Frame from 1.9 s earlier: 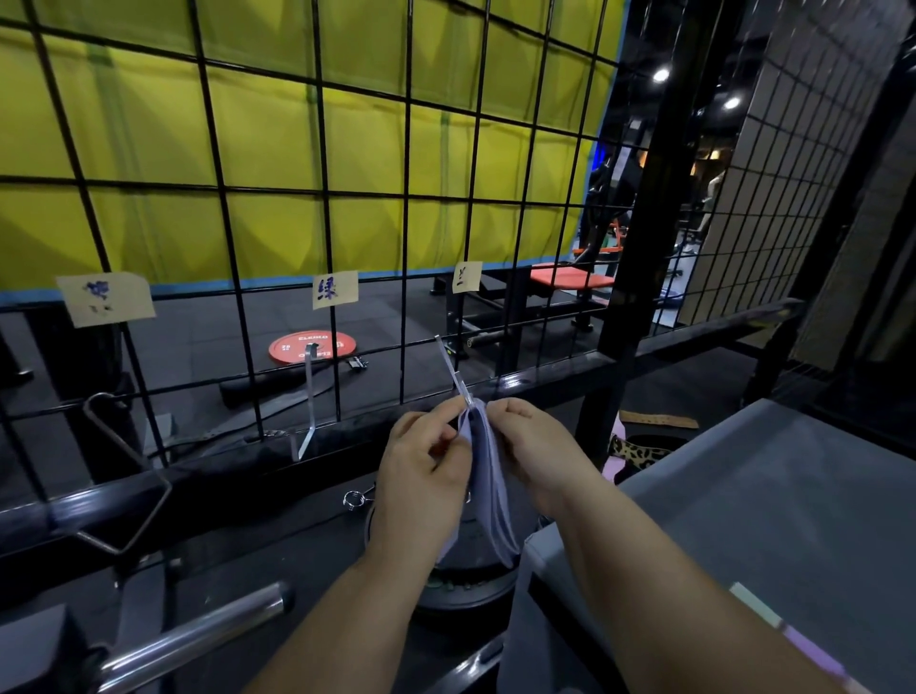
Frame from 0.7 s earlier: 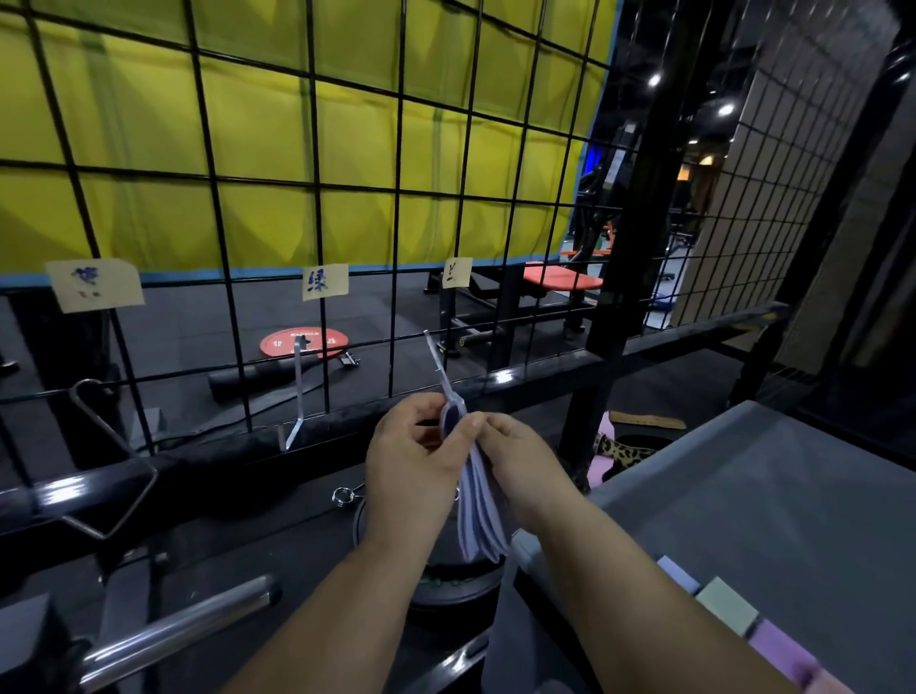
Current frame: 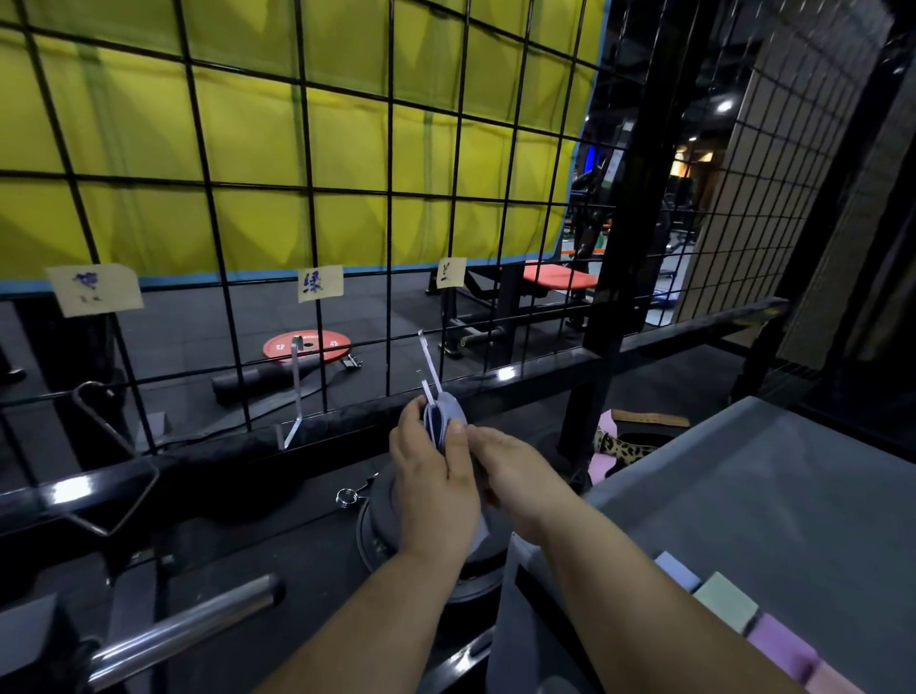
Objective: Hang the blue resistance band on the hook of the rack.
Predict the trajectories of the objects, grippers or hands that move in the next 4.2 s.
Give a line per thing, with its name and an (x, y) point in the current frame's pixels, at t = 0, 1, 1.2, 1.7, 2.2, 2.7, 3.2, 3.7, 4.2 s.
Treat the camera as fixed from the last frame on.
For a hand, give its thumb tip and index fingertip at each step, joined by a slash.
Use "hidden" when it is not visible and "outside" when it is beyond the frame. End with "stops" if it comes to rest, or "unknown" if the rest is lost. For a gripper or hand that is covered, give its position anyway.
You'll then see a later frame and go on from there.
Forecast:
blue resistance band: (448, 426) (446, 466) (447, 465) (448, 465) (449, 463) (448, 465) (446, 464) stops
left hand: (452, 421)/(424, 394) (450, 460)/(456, 462) (450, 470)/(456, 485) (463, 484)/(457, 490) (458, 501)/(451, 492) (458, 506)/(453, 509) (450, 508)/(449, 527) (504, 532)/(503, 566) (588, 589)/(594, 598)
right hand: (457, 429)/(442, 455) (462, 500)/(451, 522) (464, 514)/(456, 531) (480, 490)/(444, 521) (479, 515)/(465, 536) (471, 516)/(462, 539) (466, 511)/(459, 537) (557, 526)/(556, 538) (629, 613)/(659, 621)

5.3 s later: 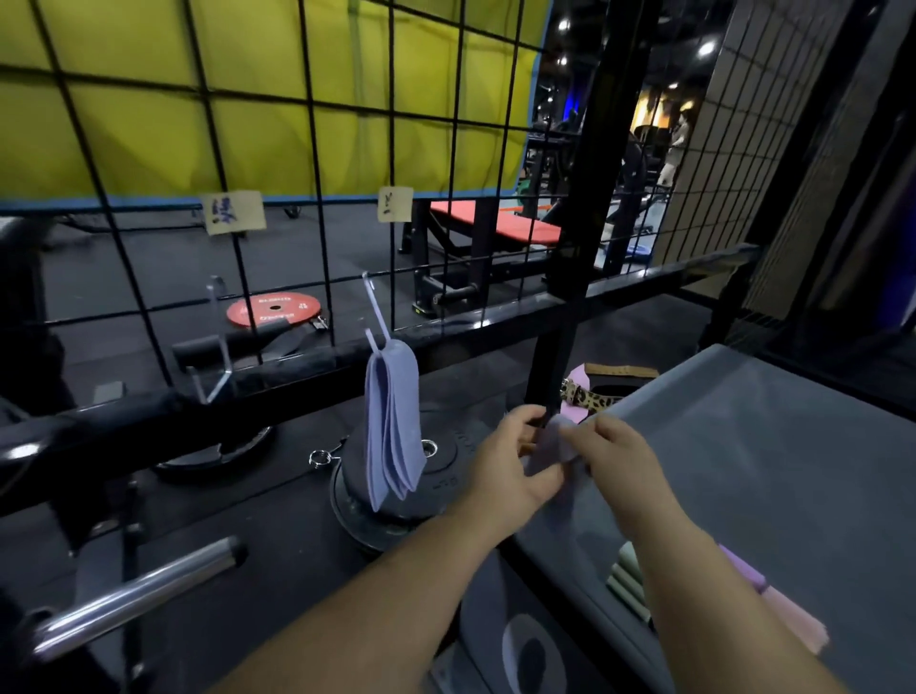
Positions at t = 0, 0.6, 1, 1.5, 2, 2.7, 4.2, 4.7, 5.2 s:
blue resistance band: (551, 444) (477, 437) (341, 394) (253, 296) (260, 283) (354, 342) (351, 362) (365, 373) (378, 362)
left hand: (560, 465)/(546, 413) (503, 415)/(482, 407) (421, 398)/(397, 396) (342, 326)/(343, 335) (322, 311)/(327, 314) (354, 345)/(380, 318) (347, 352)/(353, 360) (361, 354)/(360, 361) (380, 350)/(383, 333)
right hand: (559, 425)/(574, 456) (505, 421)/(515, 427) (445, 398)/(452, 381) (365, 308)/(381, 313) (368, 302)/(359, 288) (392, 312)/(392, 323) (399, 321)/(403, 353) (418, 342)/(415, 373) (409, 316)/(396, 344)

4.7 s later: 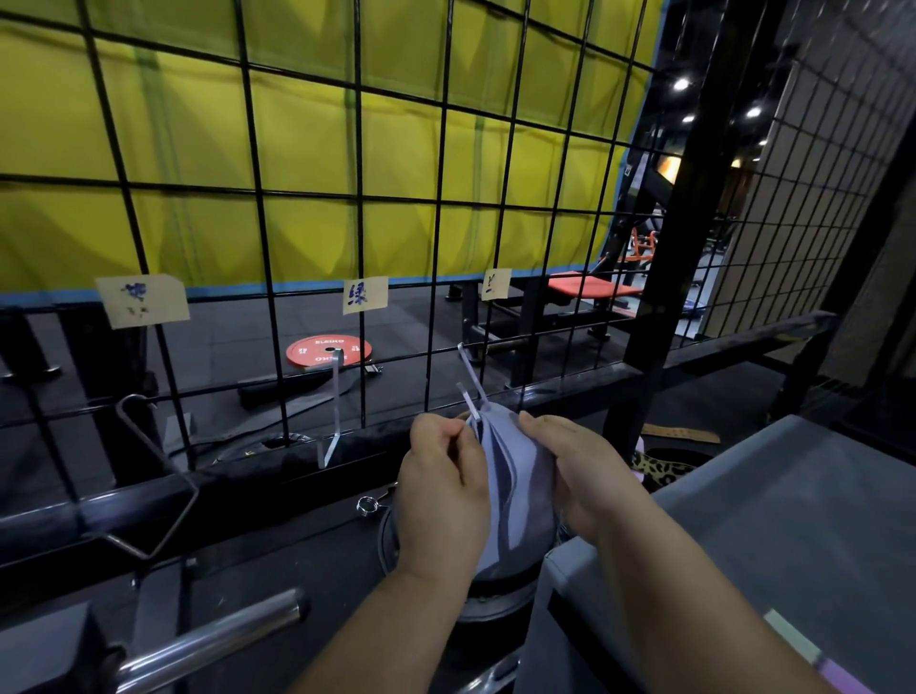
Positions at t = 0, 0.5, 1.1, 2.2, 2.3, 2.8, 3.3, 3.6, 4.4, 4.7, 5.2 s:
blue resistance band: (521, 472) (537, 466) (511, 477) (539, 484) (541, 486) (541, 489) (508, 487) (514, 500) (529, 499) (509, 490) (488, 461)
left hand: (462, 426)/(462, 434) (482, 424)/(483, 407) (473, 423)/(476, 392) (471, 418)/(476, 388) (473, 418)/(481, 389) (468, 406)/(480, 409) (470, 426)/(483, 415) (478, 427)/(485, 399) (462, 457)/(479, 410) (495, 443)/(485, 407) (517, 480)/(482, 442)
right hand: (511, 414)/(503, 443) (504, 389)/(490, 415) (504, 396)/(493, 413) (497, 388)/(482, 407) (496, 390)/(488, 410) (503, 392)/(482, 411) (492, 411)/(478, 421) (496, 412)/(474, 432) (508, 425)/(481, 450) (499, 421)/(486, 449) (505, 471)/(481, 484)

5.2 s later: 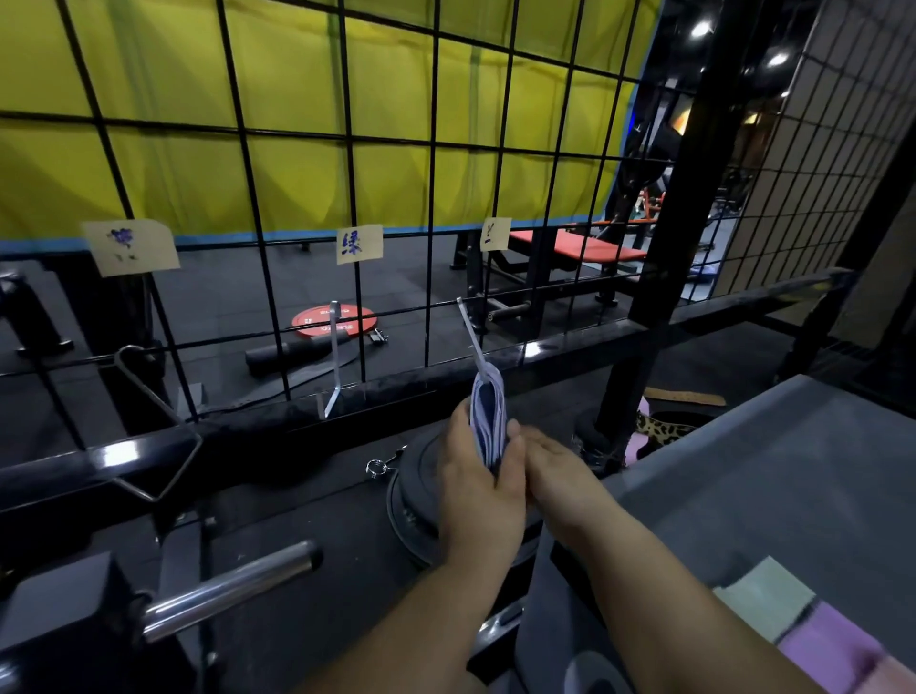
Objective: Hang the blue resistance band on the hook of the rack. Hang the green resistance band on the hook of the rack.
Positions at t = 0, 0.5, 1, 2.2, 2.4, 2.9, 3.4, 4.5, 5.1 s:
blue resistance band: (490, 415) (492, 422) (498, 433) (490, 438) (490, 436) (490, 439) (494, 424) stops
green resistance band: (766, 597) (766, 597) (766, 597) (766, 597) (766, 597) (766, 597) (766, 597) (833, 619) (883, 571)
left hand: (518, 431)/(483, 396) (505, 455)/(477, 430) (505, 461)/(499, 455) (498, 476)/(481, 473) (494, 478)/(478, 476) (486, 490)/(477, 496) (516, 515)/(513, 549) (727, 608)/(717, 573) (769, 574)/(756, 493)
right hand: (507, 425)/(483, 438) (510, 471)/(481, 475) (518, 456)/(484, 473) (515, 479)/(487, 499) (517, 483)/(486, 501) (512, 491)/(494, 511) (614, 476)/(572, 508) (728, 602)/(751, 605) (762, 524)/(782, 543)

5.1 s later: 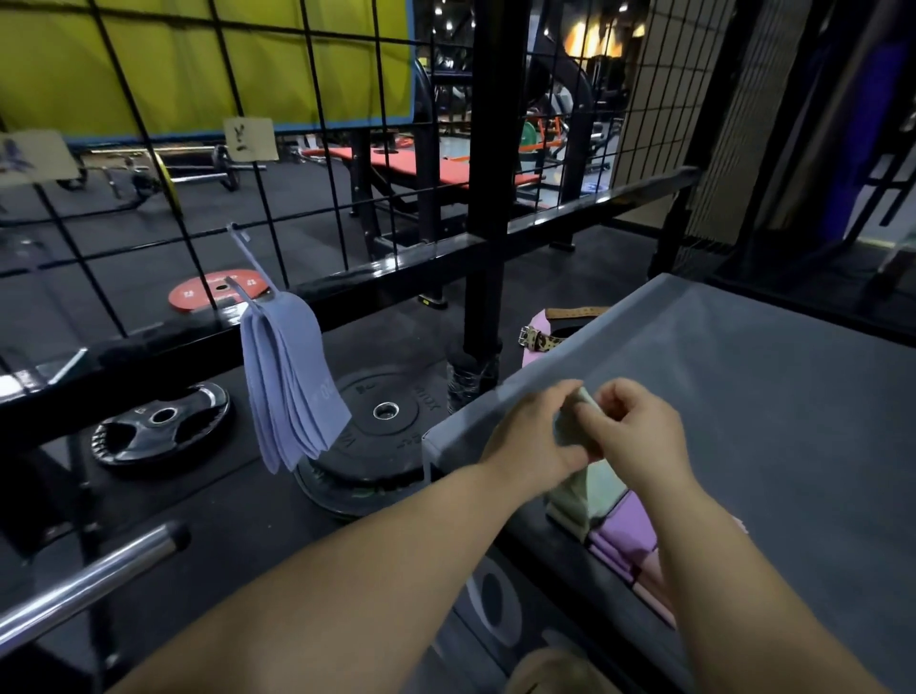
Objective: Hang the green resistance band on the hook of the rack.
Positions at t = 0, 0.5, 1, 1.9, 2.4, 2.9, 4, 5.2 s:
green resistance band: (580, 418) (486, 387) (178, 544) outside outside (20, 456) (74, 429) (119, 436)
left hand: (586, 448)/(578, 379) (501, 418)/(466, 362) (250, 480)/(204, 443) outside (1, 369)/outside (12, 358)/(24, 360) (15, 330)/(54, 330) (60, 367)/(117, 334)
right hand: (581, 405)/(596, 418) (477, 377)/(504, 394) (195, 496)/(263, 438) outside outside/(18, 365) (23, 372)/(40, 370) (51, 326)/(26, 311) (136, 351)/(105, 347)

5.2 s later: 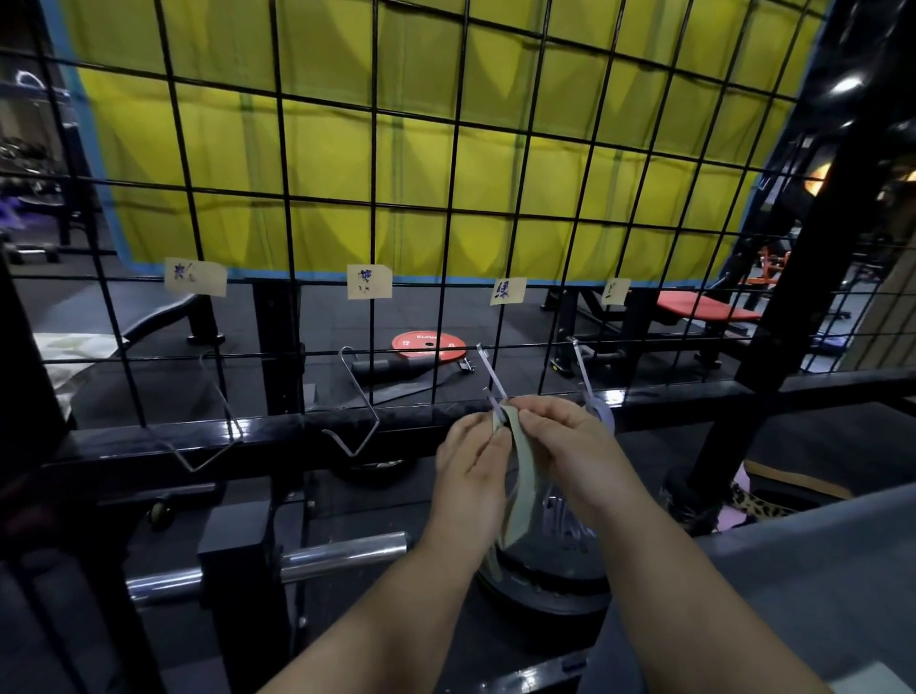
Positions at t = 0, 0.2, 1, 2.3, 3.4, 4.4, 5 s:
green resistance band: (520, 475) (518, 494) (505, 492) (519, 482) (501, 486) (500, 479) (496, 479)
left hand: (510, 421)/(525, 406) (519, 417)/(511, 393) (492, 418)/(502, 399) (465, 383)/(484, 407) (491, 495)/(503, 516) (504, 533)/(512, 556) (499, 547)/(500, 539)
right hand: (520, 417)/(504, 408) (518, 420)/(508, 408) (511, 421)/(487, 431) (504, 428)/(508, 439) (512, 492)/(491, 501) (513, 514)/(504, 537) (512, 530)/(508, 564)

